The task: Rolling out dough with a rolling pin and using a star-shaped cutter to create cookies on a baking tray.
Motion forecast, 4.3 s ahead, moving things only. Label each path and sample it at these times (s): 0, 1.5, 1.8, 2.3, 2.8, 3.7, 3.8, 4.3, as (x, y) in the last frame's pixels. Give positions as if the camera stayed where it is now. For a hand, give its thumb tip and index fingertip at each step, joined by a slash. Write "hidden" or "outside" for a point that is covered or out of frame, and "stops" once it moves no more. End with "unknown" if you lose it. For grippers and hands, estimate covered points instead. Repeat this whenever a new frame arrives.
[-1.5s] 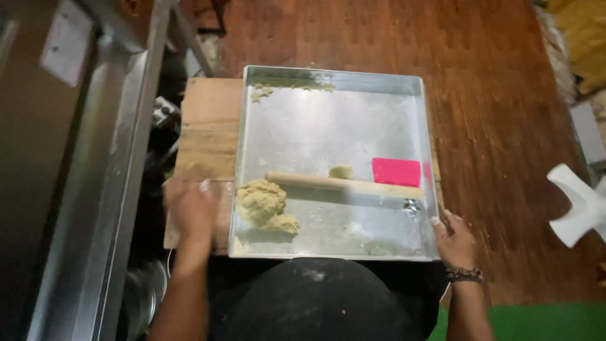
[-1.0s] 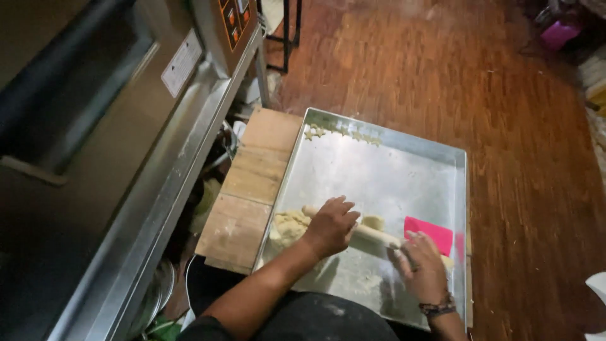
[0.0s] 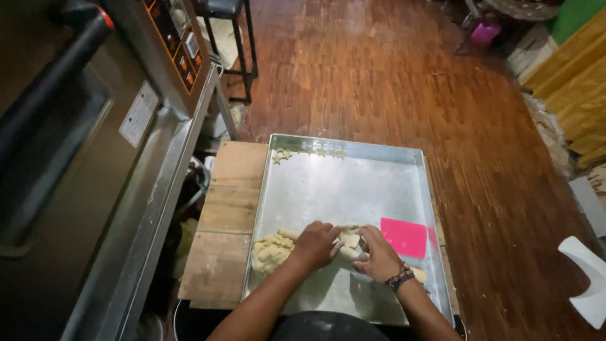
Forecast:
wooden rolling pin: (349, 253) (343, 240) (346, 242) (353, 250) (351, 240) (349, 241) (349, 236) (348, 250)
large lump of dough: (271, 254) (275, 291) (274, 267) (277, 259) stops
left hand: (340, 245)/(342, 229) (300, 286)/(285, 279) (307, 262)/(306, 256) (336, 256)/(333, 245) (337, 233)/(329, 232) (340, 214)/(330, 200) (343, 205)/(330, 191) (340, 229)/(329, 213)
right hand: (355, 265)/(354, 234) (351, 260)/(360, 228) (359, 262)/(361, 235) (362, 259)/(357, 243) (368, 224)/(371, 216) (366, 223)/(377, 209) (365, 214)/(376, 201) (366, 236)/(374, 221)

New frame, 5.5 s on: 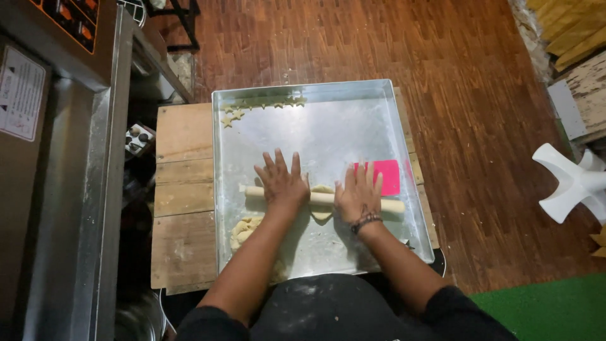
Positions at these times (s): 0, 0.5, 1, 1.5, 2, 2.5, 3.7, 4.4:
wooden rolling pin: (324, 199) (323, 179) (322, 177) (321, 195) (319, 210) (320, 223) (321, 181) (318, 188)
small flat piece of dough: (322, 206) (321, 194) (321, 193) (321, 200) (320, 199) (322, 206) (322, 199) (320, 199)
left hand: (307, 174)/(295, 155) (304, 141)/(296, 127) (299, 140)/(298, 130) (308, 173)/(294, 158) (305, 200)/(294, 183) (299, 220)/(289, 198) (302, 141)/(290, 129) (305, 160)/(289, 145)
right hand: (337, 182)/(351, 166) (338, 148)/(354, 136) (338, 143)/(352, 134) (335, 177)/(346, 163) (326, 216)/(347, 195) (323, 242)/(341, 217) (331, 146)/(346, 135) (331, 164)/(345, 151)

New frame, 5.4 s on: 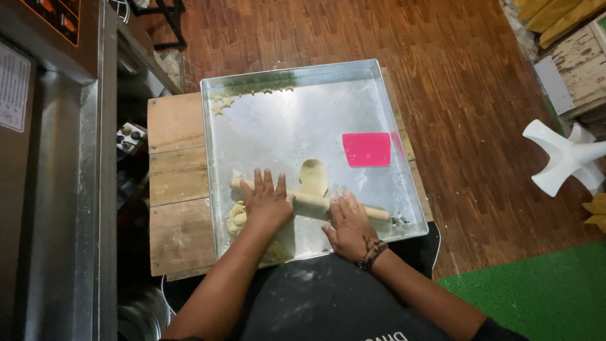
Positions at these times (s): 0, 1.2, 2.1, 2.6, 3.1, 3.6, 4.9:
wooden rolling pin: (311, 201) (310, 185) (307, 177) (307, 176) (307, 181) (305, 173) (303, 159)
left hand: (294, 194)/(281, 177) (292, 162)/(278, 145) (292, 148)/(276, 134) (292, 145)/(276, 131) (295, 162)/(280, 147) (291, 146)/(277, 133) (287, 124)/(276, 114)
right hand: (321, 226)/(330, 198) (324, 168)/(337, 146) (318, 152)/(330, 136) (315, 150)/(328, 133) (317, 163)/(329, 145) (313, 146)/(326, 131) (311, 125)/(325, 112)

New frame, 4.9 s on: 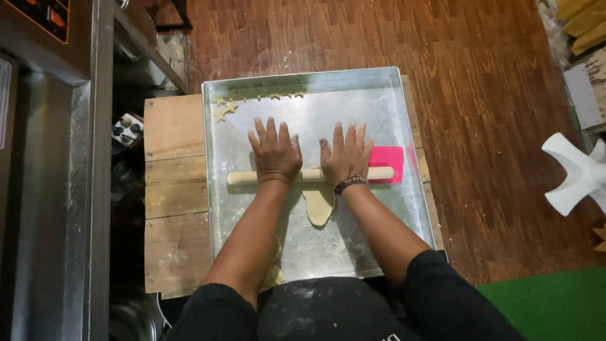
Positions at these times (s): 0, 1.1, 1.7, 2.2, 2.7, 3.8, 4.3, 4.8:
wooden rolling pin: (311, 176) (309, 172) (311, 195) (311, 207) (309, 217) (305, 217) (305, 217) (305, 203)
left hand: (296, 137)/(284, 124) (292, 135)/(281, 123) (300, 179)/(288, 158) (301, 203)/(291, 182) (296, 219)/(286, 198) (309, 196)/(296, 173) (314, 200)/(299, 171) (310, 169)/(295, 147)
right hand: (322, 140)/(338, 125) (323, 134)/(339, 121) (324, 182)/(339, 162) (324, 220)/(338, 196) (330, 251)/(333, 224) (327, 197)/(341, 176) (322, 204)/(337, 181) (325, 168)/(339, 150)

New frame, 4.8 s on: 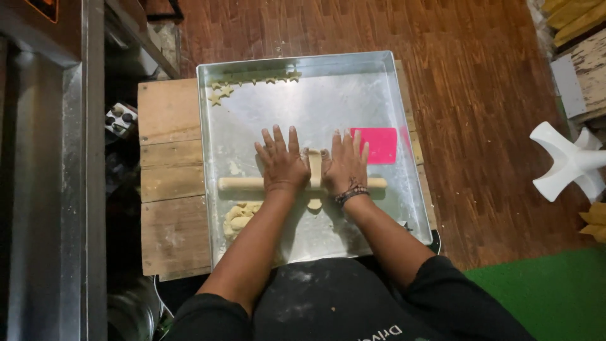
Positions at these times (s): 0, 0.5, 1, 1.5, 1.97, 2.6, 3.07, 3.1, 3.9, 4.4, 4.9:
wooden rolling pin: (303, 184) (302, 186) (301, 185) (300, 171) (301, 177) (299, 164) (299, 155) (299, 154) (299, 156) (299, 178) (299, 195)
left hand: (307, 150)/(292, 128) (306, 151)/(287, 132) (300, 158)/(285, 140) (298, 130)/(287, 115) (296, 146)/(284, 131) (301, 134)/(286, 118) (297, 115)/(284, 101) (297, 113)/(284, 99) (295, 122)/(287, 109) (305, 164)/(291, 145) (303, 209)/(299, 181)
right hand: (322, 149)/(336, 131) (322, 152)/(335, 133) (322, 157)/(335, 139) (320, 129)/(333, 117) (313, 159)/(327, 136) (314, 138)/(324, 119) (311, 122)/(327, 105) (311, 119)/(327, 103) (320, 121)/(333, 103) (322, 167)/(335, 148) (322, 211)/(330, 187)

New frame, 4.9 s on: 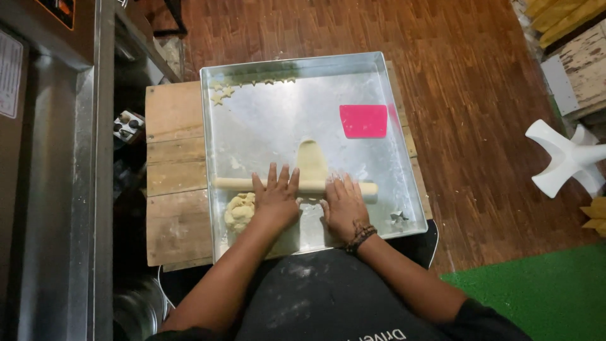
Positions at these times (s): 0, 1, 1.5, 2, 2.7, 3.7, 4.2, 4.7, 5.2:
wooden rolling pin: (296, 186) (296, 198) (295, 198) (291, 198) (288, 196) (289, 196) (292, 184) (286, 157) (284, 146)
metal star-shaped cookie cutter: (399, 218) (384, 210) (393, 215) (318, 160) (304, 150) stops
left hand: (300, 197)/(296, 172) (287, 210)/(292, 196) (288, 213)/(293, 194) (292, 214)/(294, 192) (292, 213)/(294, 192) (290, 209)/(294, 193) (293, 189)/(294, 183) (287, 162)/(285, 153) (283, 146)/(287, 141)
right hand: (319, 201)/(327, 178) (384, 208)/(382, 203) (391, 221)/(394, 220) (317, 158)/(321, 154) (309, 156)/(310, 140) (314, 155)/(312, 134) (340, 176)/(341, 181) (324, 136)/(330, 130) (326, 130)/(332, 120)

